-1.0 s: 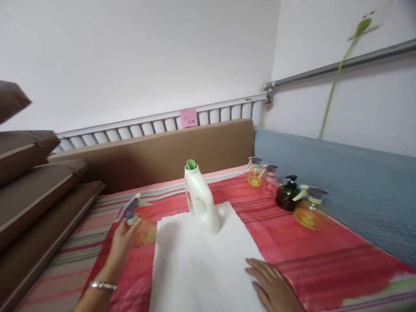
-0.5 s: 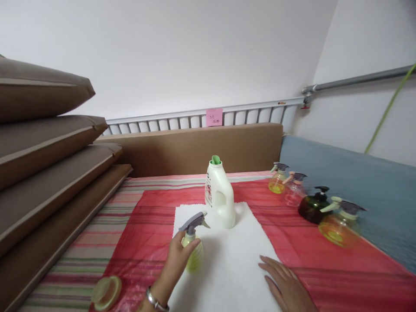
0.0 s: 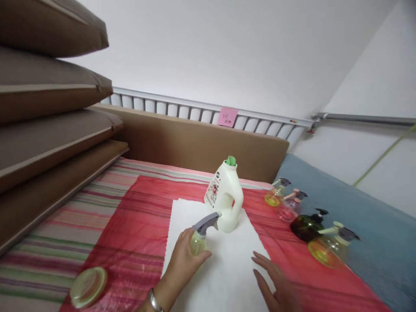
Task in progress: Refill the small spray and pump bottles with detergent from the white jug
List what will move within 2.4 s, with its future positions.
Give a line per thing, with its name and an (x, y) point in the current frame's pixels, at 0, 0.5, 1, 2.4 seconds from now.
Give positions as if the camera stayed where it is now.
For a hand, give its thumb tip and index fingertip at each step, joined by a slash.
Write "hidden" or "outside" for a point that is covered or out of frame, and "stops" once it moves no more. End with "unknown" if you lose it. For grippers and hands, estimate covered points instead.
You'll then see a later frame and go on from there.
small clear yellow bottle: (198, 245) (206, 257) (207, 256) (208, 264)
grey spray head with dip tube: (206, 224) (214, 236) (236, 216) (191, 230)
left hand: (208, 251)/(202, 232) (211, 257)/(213, 238) (216, 268)/(209, 244) (221, 287)/(218, 249)
right hand: (254, 271)/(250, 258) (202, 246)/(205, 237) (221, 228)/(223, 215) (204, 235)/(202, 237)

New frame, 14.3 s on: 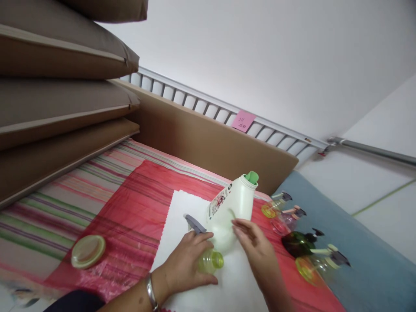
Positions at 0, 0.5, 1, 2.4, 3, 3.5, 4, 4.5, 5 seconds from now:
small clear yellow bottle: (209, 262) (209, 265) (203, 252) stops
grey spray head with dip tube: (194, 225) (189, 219) (305, 244) (209, 237) (212, 235) (211, 237) (207, 237) (204, 240) (204, 249)
left hand: (218, 291)/(216, 248) (218, 296)/(220, 252) (211, 269)/(209, 240) (213, 271)/(210, 238) (212, 269)/(211, 237) (213, 269)/(212, 238) stops
right hand: (235, 229)/(234, 223) (198, 217)/(200, 222) (301, 230)/(292, 220) (211, 248)/(211, 241) (211, 246)/(210, 234) (209, 245)/(209, 232) (236, 247)/(231, 233) (223, 238)/(221, 220) (228, 239)/(210, 233)

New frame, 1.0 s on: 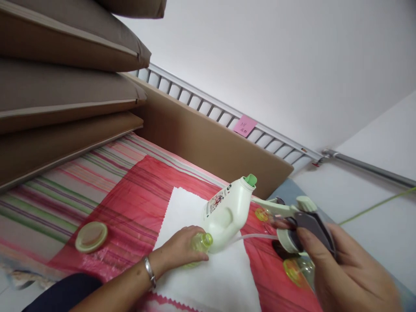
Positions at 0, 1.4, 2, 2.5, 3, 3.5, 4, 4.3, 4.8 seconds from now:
grey spray head with dip tube: (306, 229) (214, 227) (216, 226) (216, 227) (215, 226) (211, 228) (213, 234) (212, 235) (210, 228)
right hand: (296, 226)/(288, 218) (209, 241)/(209, 235) (209, 240)/(208, 229) (208, 238)/(207, 227) (233, 241)/(229, 228) (221, 233)/(220, 216) (226, 233)/(210, 227) (221, 236)/(213, 234) (217, 227)/(215, 212)

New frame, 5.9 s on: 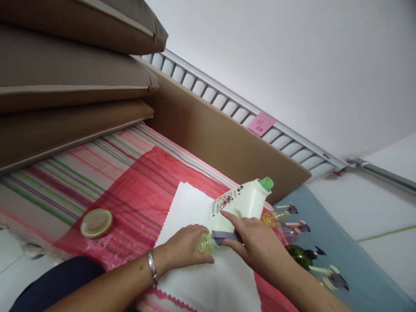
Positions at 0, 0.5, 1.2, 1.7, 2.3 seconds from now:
grey spray head with dip tube: (224, 237) (226, 246) (231, 255) (224, 238) (226, 237)
left hand: (215, 265)/(211, 236) (215, 272)/(213, 239) (215, 271)/(213, 238) (215, 273)/(215, 241) (215, 269)/(214, 235)
right hand: (224, 238)/(221, 214) (224, 237)/(219, 219) (237, 246)/(218, 240) (219, 238)/(234, 249) (243, 241)/(218, 234)

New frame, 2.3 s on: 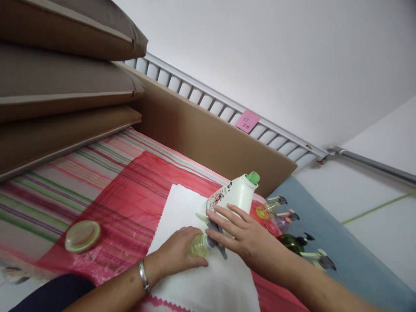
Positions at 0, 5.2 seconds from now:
small clear yellow bottle: (198, 246) outside
grey spray head with dip tube: (215, 234) outside
left hand: (208, 267)/(206, 234) outside
right hand: (231, 237)/(208, 232) (221, 278)/(229, 261)

